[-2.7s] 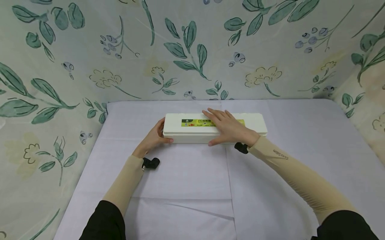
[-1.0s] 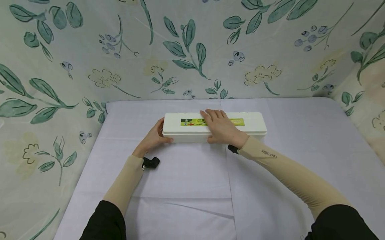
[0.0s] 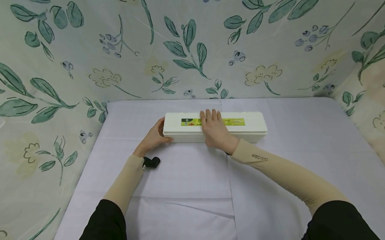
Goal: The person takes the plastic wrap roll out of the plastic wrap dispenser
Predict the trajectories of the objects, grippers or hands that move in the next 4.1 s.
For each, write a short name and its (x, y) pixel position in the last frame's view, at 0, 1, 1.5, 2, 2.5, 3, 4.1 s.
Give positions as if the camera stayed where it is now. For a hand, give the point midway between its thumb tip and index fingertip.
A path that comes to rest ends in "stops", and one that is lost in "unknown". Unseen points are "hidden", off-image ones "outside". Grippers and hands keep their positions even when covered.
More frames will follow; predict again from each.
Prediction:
white dispenser lid with yellow-green label: (215, 123) (215, 121) (216, 119) (216, 120) (216, 119) (215, 114) (221, 114)
right hand: (208, 123) (208, 123) (208, 121) (209, 121) (207, 122) (207, 116) (213, 117)

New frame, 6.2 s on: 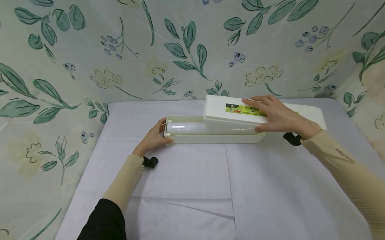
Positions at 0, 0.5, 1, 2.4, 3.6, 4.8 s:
white dispenser lid with yellow-green label: (262, 113) (273, 111) (285, 112) (308, 117) (321, 126) (318, 132)
right hand: (253, 115) (263, 114) (274, 114) (299, 117) (313, 124) (311, 132)

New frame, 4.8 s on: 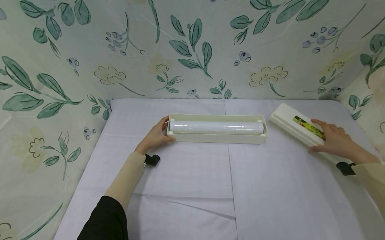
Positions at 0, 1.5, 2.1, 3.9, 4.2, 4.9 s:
right hand: (316, 134) (311, 129) (295, 118) (235, 121) (228, 123) (215, 126)

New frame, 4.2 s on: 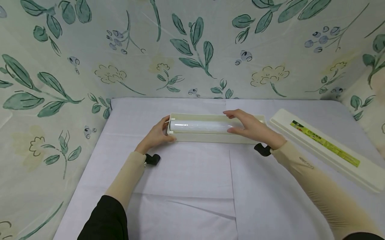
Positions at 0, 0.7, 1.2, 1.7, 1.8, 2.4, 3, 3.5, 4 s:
plastic wrap roll: (217, 126) (217, 126) (217, 126) (217, 126) (217, 126) (218, 125) (221, 119) (228, 121) (241, 121)
right hand: (229, 122) (216, 125) (214, 125) (212, 127) (213, 127) (212, 125) (216, 120) (223, 120) (235, 120)

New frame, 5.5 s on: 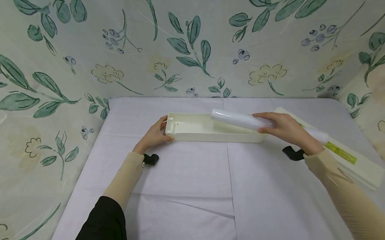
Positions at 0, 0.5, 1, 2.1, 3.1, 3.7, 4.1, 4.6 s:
plastic wrap roll: (268, 125) (279, 128) (289, 131) (317, 141) (327, 150) (319, 157) (314, 160) (314, 160)
right hand: (260, 123) (271, 126) (280, 128) (307, 136) (320, 144) (310, 151) (306, 153) (306, 153)

